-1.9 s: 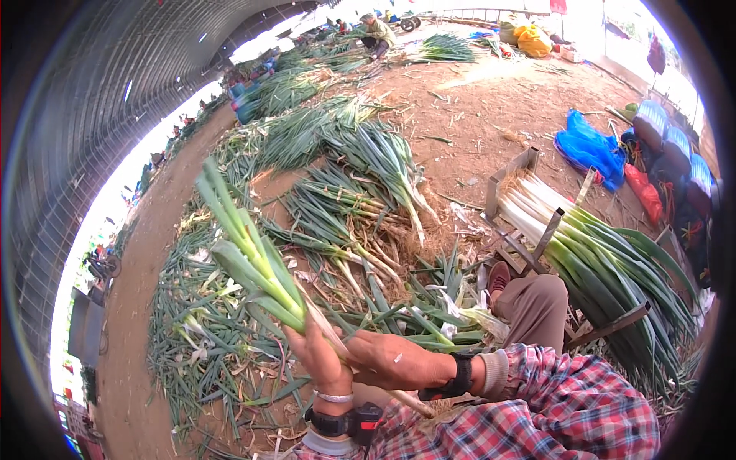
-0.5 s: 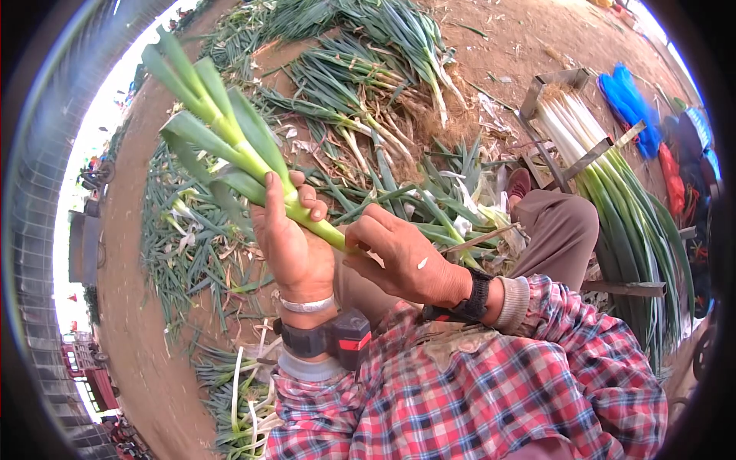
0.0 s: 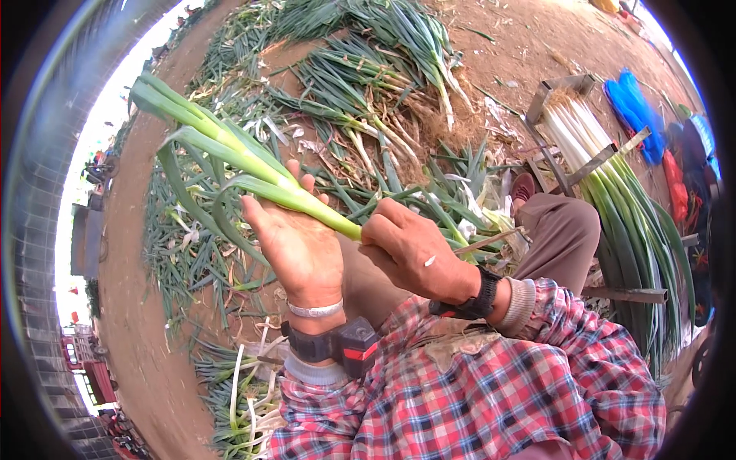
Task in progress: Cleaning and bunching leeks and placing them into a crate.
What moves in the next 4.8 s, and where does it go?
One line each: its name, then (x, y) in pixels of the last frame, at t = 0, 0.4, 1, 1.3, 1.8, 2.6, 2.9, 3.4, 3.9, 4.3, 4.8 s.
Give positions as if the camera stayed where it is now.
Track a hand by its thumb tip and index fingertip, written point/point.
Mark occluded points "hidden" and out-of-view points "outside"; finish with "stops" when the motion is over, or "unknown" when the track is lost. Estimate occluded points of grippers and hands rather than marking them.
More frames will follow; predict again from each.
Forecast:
leek with green leaves and white stem: (322, 212) (312, 212) (300, 219) (275, 241) (279, 259) (253, 271) (254, 272) (274, 265) (262, 266) (259, 282) (269, 266)
left hand: (246, 195)/(272, 165) (246, 179)/(253, 176) (253, 190)/(242, 188) (228, 217)/(224, 217) (200, 246)/(216, 246) (164, 260)/(178, 261) (167, 251)/(181, 256) (205, 235)/(215, 240) (188, 256)/(201, 260) (180, 273)/(196, 266) (184, 247)/(211, 225)
right hand: (369, 250)/(376, 241) (389, 280)/(390, 272) (354, 252)/(355, 243) (397, 276)/(390, 271) (485, 252)/(484, 246) (481, 263)/(481, 265) (430, 278)/(420, 253) (447, 299)/(461, 297) (424, 302)/(416, 284) (518, 254)/(516, 244) (370, 294)/(381, 278)

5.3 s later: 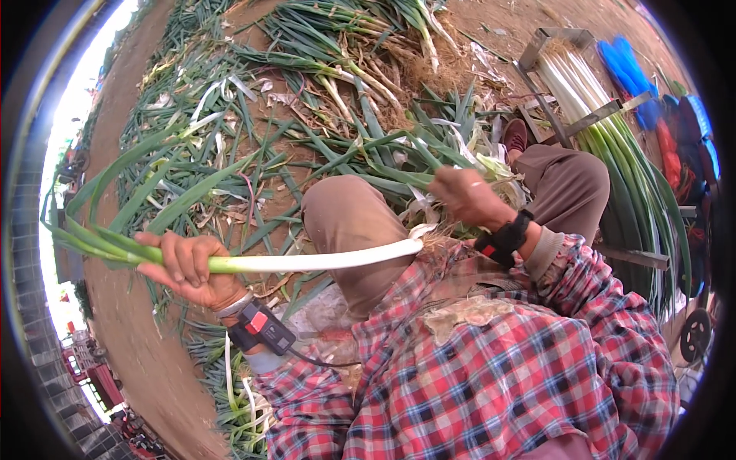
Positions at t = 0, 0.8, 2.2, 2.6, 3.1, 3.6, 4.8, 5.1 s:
leek with green leaves and white stem: (230, 264) (241, 276) (247, 286) (274, 248) (204, 419) hidden hidden hidden
thick leek with green leaves and white stem: hidden hidden hidden hidden hidden hidden (352, 71) (329, 107)
left hand: (140, 268)/(140, 231) (145, 291)/(140, 254) (177, 290)/(169, 266) (214, 221)/(233, 220) (175, 422)/(172, 416) (242, 332)/(240, 327) (300, 92)/(311, 95) (282, 99)/(306, 102)
right hand: (433, 190)/(437, 191) (404, 245)/(402, 235) (453, 187)/(461, 187) (413, 301)/(389, 268) (366, 243)/(346, 232) (428, 86)/(429, 91) (426, 152)/(415, 145) (449, 215)/(436, 181)

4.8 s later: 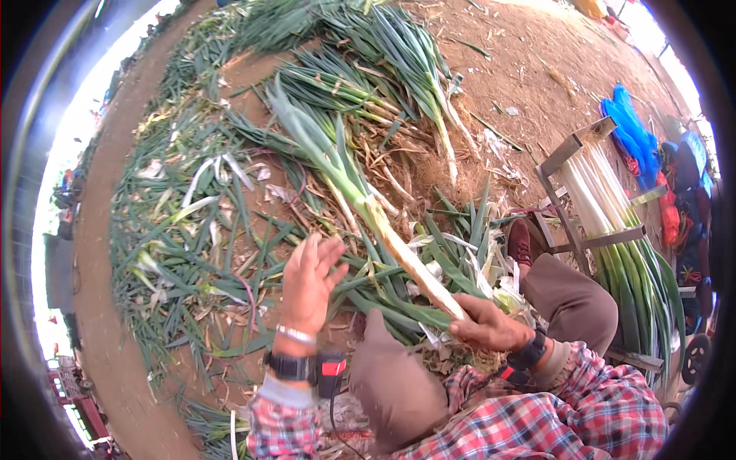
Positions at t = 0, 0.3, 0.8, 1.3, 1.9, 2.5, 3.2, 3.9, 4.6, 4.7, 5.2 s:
thick leek with green leaves and white stem: (370, 209) (352, 288) (370, 369) (301, 402) (377, 437) (329, 423) (381, 435) (305, 445) (298, 449) (305, 440) (304, 418)
left hand: (310, 239)/(321, 234) (292, 267)/(320, 261) (331, 358)/(314, 316) (188, 404)/(192, 364) (306, 429)/(324, 365) (195, 428)/(246, 373) (318, 414)/(323, 378) (241, 446)/(241, 420) (304, 448)/(271, 400) (297, 435)/(272, 388) (237, 422)/(171, 381)
right hand: (453, 326)/(439, 306) (471, 394)/(462, 361) (413, 379)/(413, 355) (515, 315)/(516, 299) (394, 453)/(385, 416) (450, 372)/(445, 342) (438, 446)/(443, 442) (391, 445)/(382, 428) (371, 455)/(380, 453) (373, 450)/(382, 448) outside/(443, 451)

